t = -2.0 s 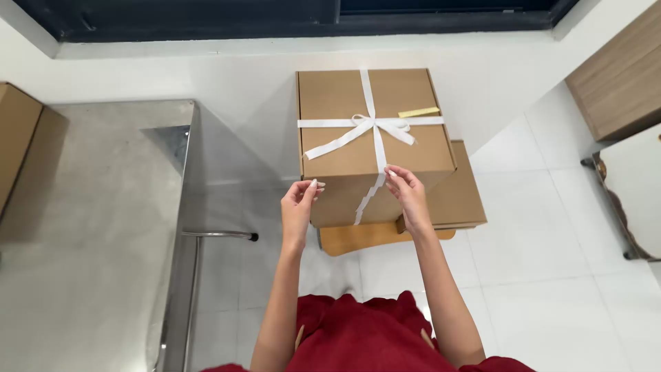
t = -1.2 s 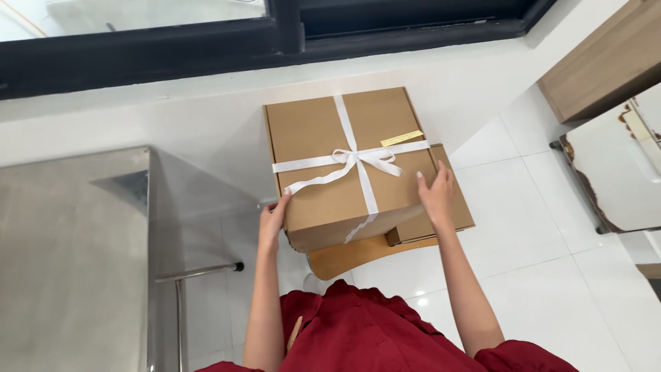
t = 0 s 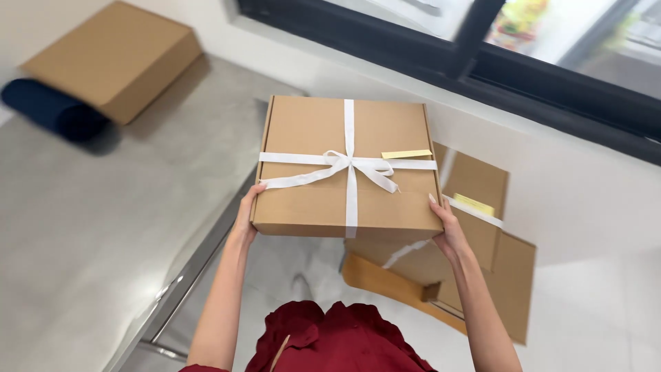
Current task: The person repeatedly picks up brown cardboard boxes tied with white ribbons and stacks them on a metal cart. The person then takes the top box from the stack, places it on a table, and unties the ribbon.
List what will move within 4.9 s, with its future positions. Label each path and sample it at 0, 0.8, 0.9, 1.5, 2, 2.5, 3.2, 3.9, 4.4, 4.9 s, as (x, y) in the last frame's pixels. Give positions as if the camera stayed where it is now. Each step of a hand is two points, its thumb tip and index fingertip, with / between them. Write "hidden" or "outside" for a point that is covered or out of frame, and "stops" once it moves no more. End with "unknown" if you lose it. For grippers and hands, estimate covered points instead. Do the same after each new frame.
brown cardboard box with white ribbon and narrow yellow note: (348, 165) (230, 134) (222, 129) (220, 96) (235, 97) (231, 97) (214, 94) stops
brown cardboard box with small white bow and yellow note: (460, 207) (460, 207) (460, 207) (460, 207) (460, 207) (460, 207) (460, 207) (460, 207) (432, 194) (416, 184)
left hand: (270, 182)/(269, 183) (114, 171)/(153, 169) (124, 157)/(155, 155) (198, 126)/(192, 139) (215, 136)/(207, 142) (215, 125)/(204, 134) (242, 135)/(245, 136) (371, 190)/(354, 192) (381, 182)/(363, 193) (345, 187)/(341, 189)
right hand: (430, 200)/(430, 191) (283, 143)/(299, 147) (269, 137)/(289, 143) (230, 110)/(264, 117) (232, 118)/(266, 119) (231, 127)/(266, 125) (375, 181)/(372, 179) (477, 242)/(493, 251) (490, 227)/(478, 240) (481, 234)/(470, 235)

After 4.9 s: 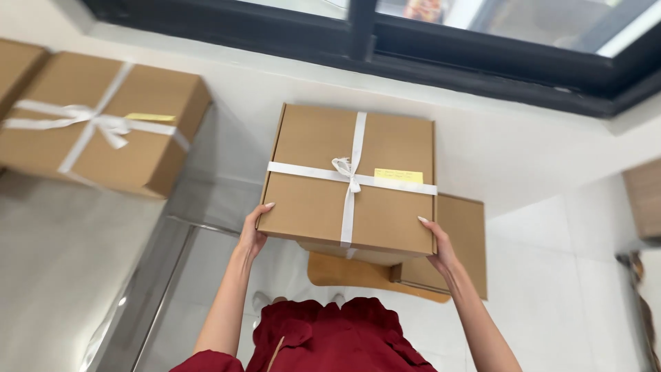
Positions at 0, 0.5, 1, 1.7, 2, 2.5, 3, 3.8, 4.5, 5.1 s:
brown cardboard box with small white bow and yellow note: (351, 180) (223, 139) (92, 123) (103, 105) (109, 109) stops
brown cardboard box with large white bow and yellow note: (351, 254) (351, 254) (351, 254) (351, 254) (351, 254) (351, 254) (351, 254) (351, 254) (362, 157) (353, 170)
left hand: (273, 205)/(273, 203) (104, 206)/(117, 197) outside outside/(16, 160) (2, 149)/(22, 161) (34, 146)/(46, 166) (4, 188)/(39, 186) (234, 181)/(247, 183) (313, 175)/(296, 194) (290, 195)/(284, 199)
right hand: (422, 220)/(414, 220) (308, 172)/(304, 173) (148, 140)/(160, 139) (102, 128)/(136, 133) (99, 128)/(156, 130) (112, 145)/(169, 147) (167, 163)/(182, 154) (408, 224)/(411, 224) (399, 205)/(408, 221) (413, 216)/(405, 222)

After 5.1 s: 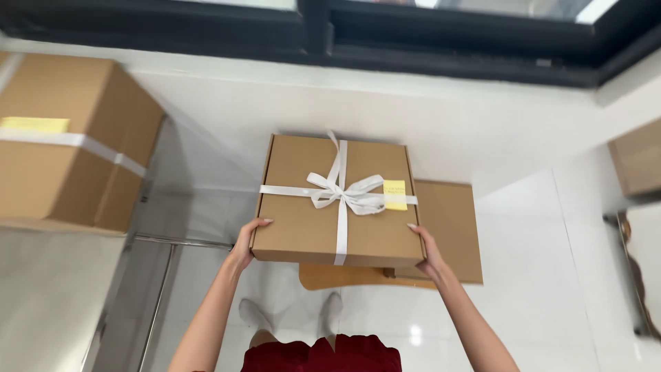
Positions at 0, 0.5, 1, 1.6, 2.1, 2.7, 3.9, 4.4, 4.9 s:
brown cardboard box with large white bow and yellow note: (339, 198) (243, 158) outside outside outside outside outside outside outside
left hand: (272, 222)/(267, 222) (119, 229)/(143, 211) outside outside outside outside outside outside outside
right hand: (411, 225)/(402, 228) (382, 147)/(360, 168) (142, 99)/(154, 134) outside/(18, 113) (34, 102)/(95, 124) outside/(42, 132) outside outside/(1, 148) outside/(2, 148)

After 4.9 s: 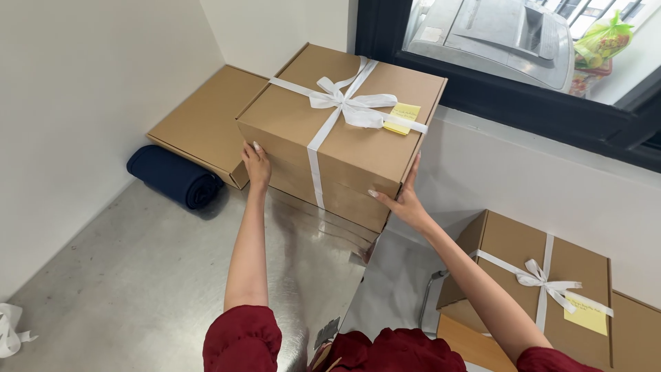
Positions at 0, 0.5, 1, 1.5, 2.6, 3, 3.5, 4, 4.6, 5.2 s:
brown cardboard box with large white bow and yellow note: (342, 116) (320, 170) stops
brown cardboard box with white bow and large yellow note: (541, 285) (541, 285) (541, 285) (541, 285) (541, 285) (552, 279) (571, 276) (581, 194) (377, 87) (347, 83)
left hand: (255, 142)/(244, 139) (270, 173)/(265, 172) (386, 209)/(395, 215) (454, 232)/(459, 237) (498, 278)/(461, 282) (525, 270)/(481, 278) (497, 283)/(469, 277) (458, 214)/(450, 200) (250, 124)/(258, 125) (242, 117)/(250, 126)
right hand: (371, 193)/(423, 150) (409, 201)/(437, 177) (476, 218)/(460, 214) (551, 270)/(539, 265) (597, 332)/(615, 341) (609, 333)/(616, 347) outside outside (511, 89)/(476, 113) (451, 78)/(442, 107)

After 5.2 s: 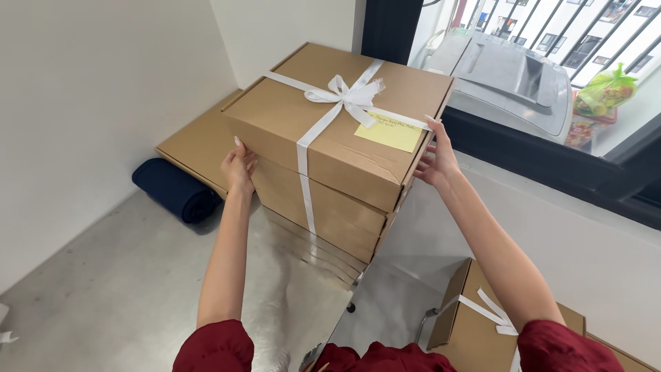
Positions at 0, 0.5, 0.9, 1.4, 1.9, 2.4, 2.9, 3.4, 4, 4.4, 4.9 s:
left hand: (240, 139)/(246, 147) (240, 138)/(232, 135) (235, 138)/(229, 131) (237, 138)/(230, 133) (236, 138)/(231, 135) (237, 153)/(229, 149) (309, 176)/(289, 170) (327, 211)/(308, 209) (431, 264)/(413, 259) (450, 277)/(444, 280) (473, 316)/(457, 324)
right hand: (427, 120)/(423, 145) (429, 128)/(429, 150) (409, 128)/(430, 129) (403, 128)/(430, 126) (406, 144)/(430, 133) (451, 159)/(445, 158) (444, 166)/(427, 160) (468, 193)/(443, 188) (620, 307)/(586, 291) outside outside

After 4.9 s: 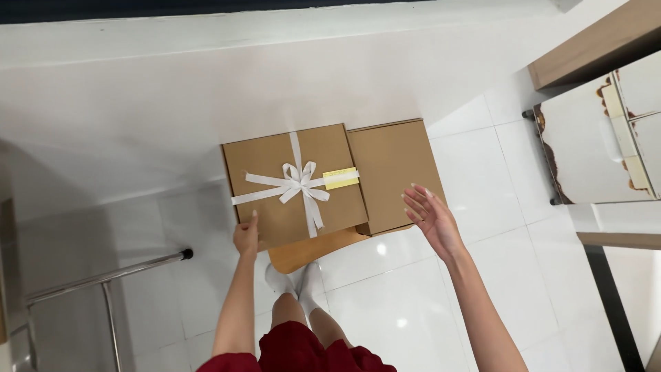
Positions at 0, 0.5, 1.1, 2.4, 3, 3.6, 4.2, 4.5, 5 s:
brown cardboard box with multi-loop white bow and yellow note: (295, 185) (293, 185) (302, 188) outside hidden hidden hidden hidden hidden
left hand: (256, 210)/(253, 224) (241, 213)/(237, 239) (252, 218)/(249, 228) unknown
right hand: (428, 193)/(415, 186) (413, 192)/(402, 185) (406, 205)/(393, 198) (158, 121)/(128, 71) unknown

